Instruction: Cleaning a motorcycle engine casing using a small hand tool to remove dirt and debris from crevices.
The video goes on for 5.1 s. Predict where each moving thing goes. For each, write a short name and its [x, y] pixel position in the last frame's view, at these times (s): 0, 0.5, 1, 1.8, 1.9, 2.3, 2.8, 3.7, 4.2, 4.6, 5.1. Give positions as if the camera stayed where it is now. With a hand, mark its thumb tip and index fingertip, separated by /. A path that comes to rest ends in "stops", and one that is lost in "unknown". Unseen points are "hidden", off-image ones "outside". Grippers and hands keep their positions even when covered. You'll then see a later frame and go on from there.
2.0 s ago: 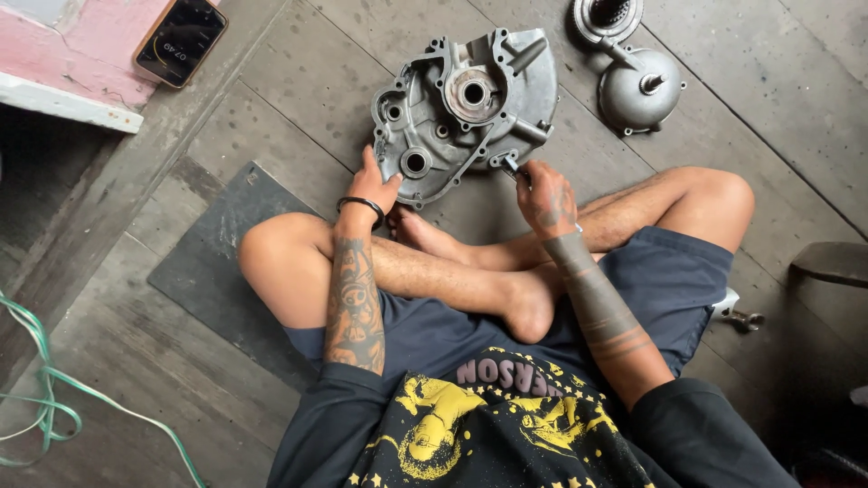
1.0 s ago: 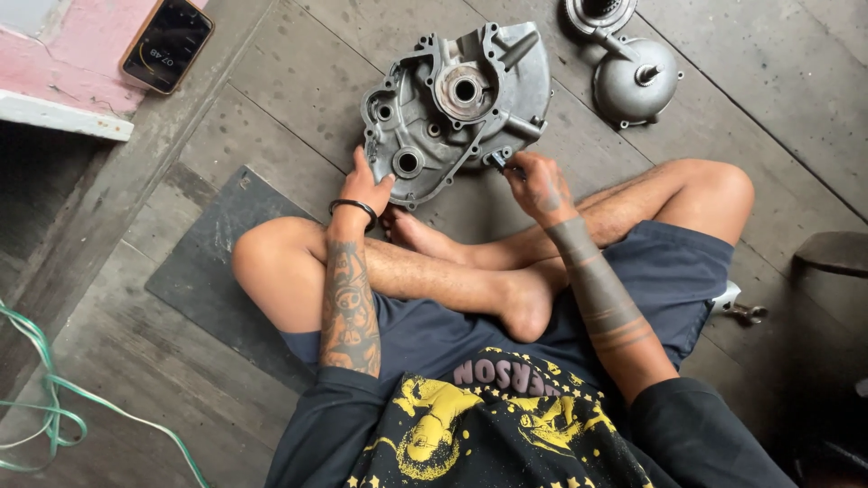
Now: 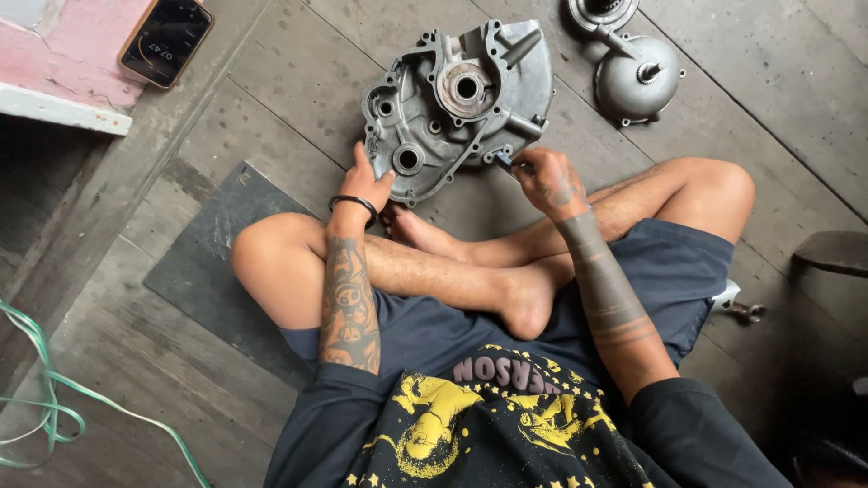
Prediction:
blue toothbrush: [540, 187] [538, 184] [539, 182] [552, 180] [542, 184] [576, 170] [588, 161] [552, 164] [548, 157] [557, 145] [549, 157]
right hand: [519, 171]/[514, 166] [516, 170]/[512, 164] [517, 167]/[513, 161] [524, 165]/[522, 161] [514, 171]/[512, 167] [547, 158]/[545, 153] [556, 155]/[552, 151] [521, 163]/[519, 161] [512, 153]/[511, 158] [520, 139]/[514, 145] [508, 151]/[506, 162]

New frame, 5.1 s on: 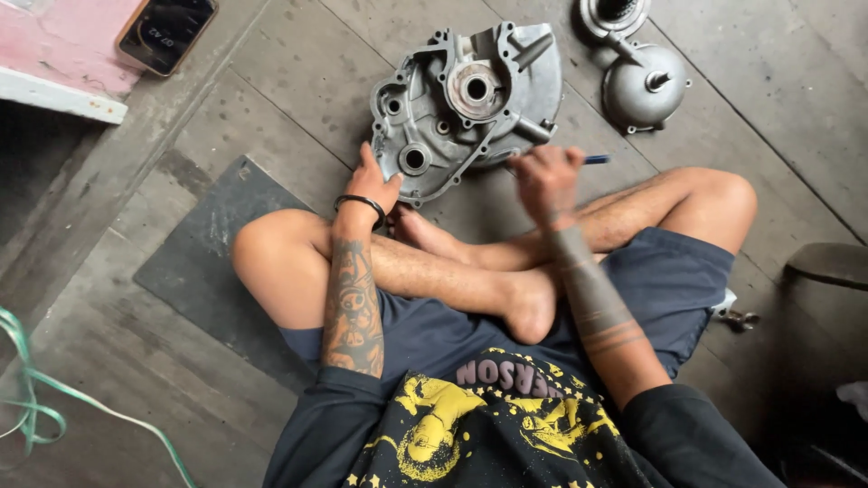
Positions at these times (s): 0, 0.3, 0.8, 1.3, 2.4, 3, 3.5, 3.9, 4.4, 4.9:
blue toothbrush: [553, 161] [557, 154] [537, 160] [537, 156] [521, 156] [541, 161] [554, 157] [566, 173] [536, 170] [562, 148]
right hand: [513, 154]/[511, 164] [521, 147]/[522, 153] [500, 159]/[498, 162] [498, 153]/[497, 162] [478, 157]/[485, 160] [505, 155]/[512, 151] [521, 144]/[526, 142] [539, 151]/[548, 154] [503, 163]/[511, 162] [528, 140]/[528, 146]

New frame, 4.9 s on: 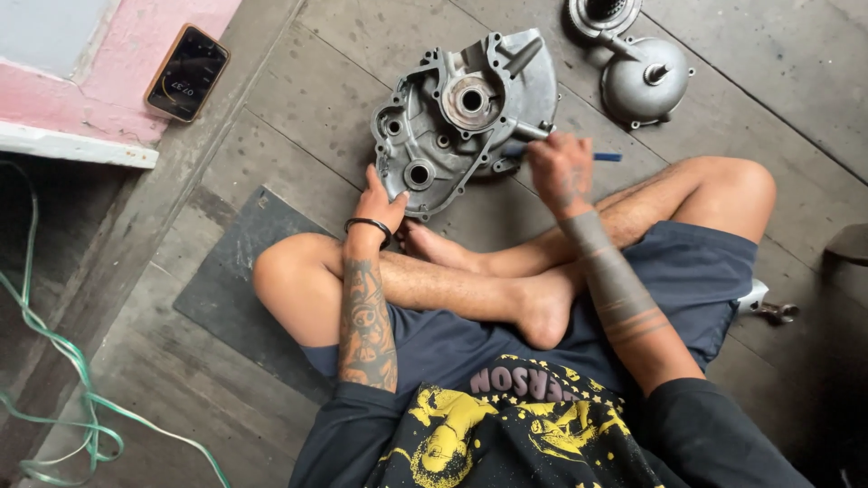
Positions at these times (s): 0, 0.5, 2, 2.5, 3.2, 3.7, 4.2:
blue toothbrush: [564, 155] [555, 163] [539, 161] [544, 144] [541, 146] [476, 220] [443, 222]
left hand: [405, 194]/[369, 170] [404, 196]/[369, 171] [401, 196]/[367, 170] [404, 194]/[370, 170] [404, 194]/[369, 169] [397, 188]/[368, 165] [361, 178]/[349, 158]
right hand: [530, 148]/[530, 155] [524, 156]/[524, 149] [508, 151]/[505, 145] [510, 138]/[508, 137] [508, 137]/[506, 135] [444, 213]/[444, 215] [411, 227]/[413, 218]

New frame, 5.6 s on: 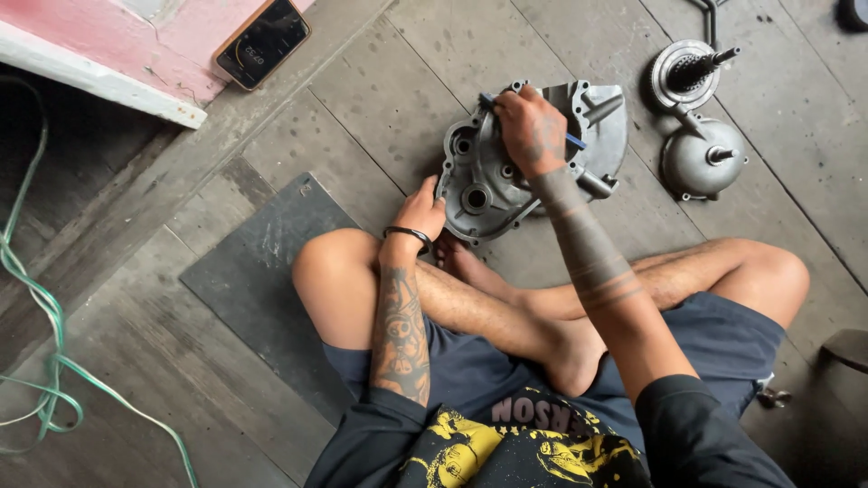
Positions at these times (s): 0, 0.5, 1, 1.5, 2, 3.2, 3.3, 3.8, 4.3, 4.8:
blue toothbrush: [533, 122] [569, 92] [572, 161] [622, 166] [627, 110] [644, 125] [642, 133] [671, 133] [683, 99] [642, 127]
right hand: [501, 110]/[501, 103] [534, 83]/[530, 79] [535, 166]/[535, 164] [589, 166]/[586, 157] [587, 104]/[582, 100] [629, 100]/[630, 95] [616, 108]/[614, 99] [635, 118]/[633, 109] [638, 94]/[631, 93] [609, 103]/[610, 98]

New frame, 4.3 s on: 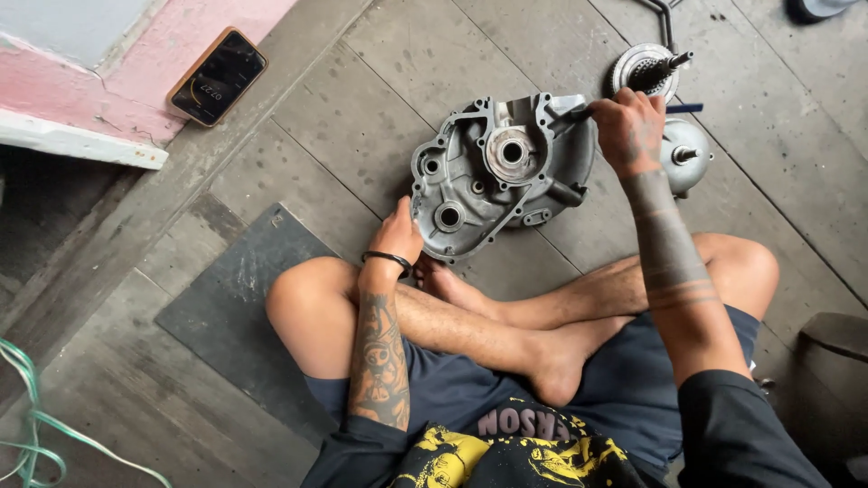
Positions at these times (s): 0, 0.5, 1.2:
blue toothbrush: [640, 111] [605, 139] [621, 186]
right hand: [598, 109]/[591, 108] [572, 119]/[572, 113] [594, 173]/[587, 169]

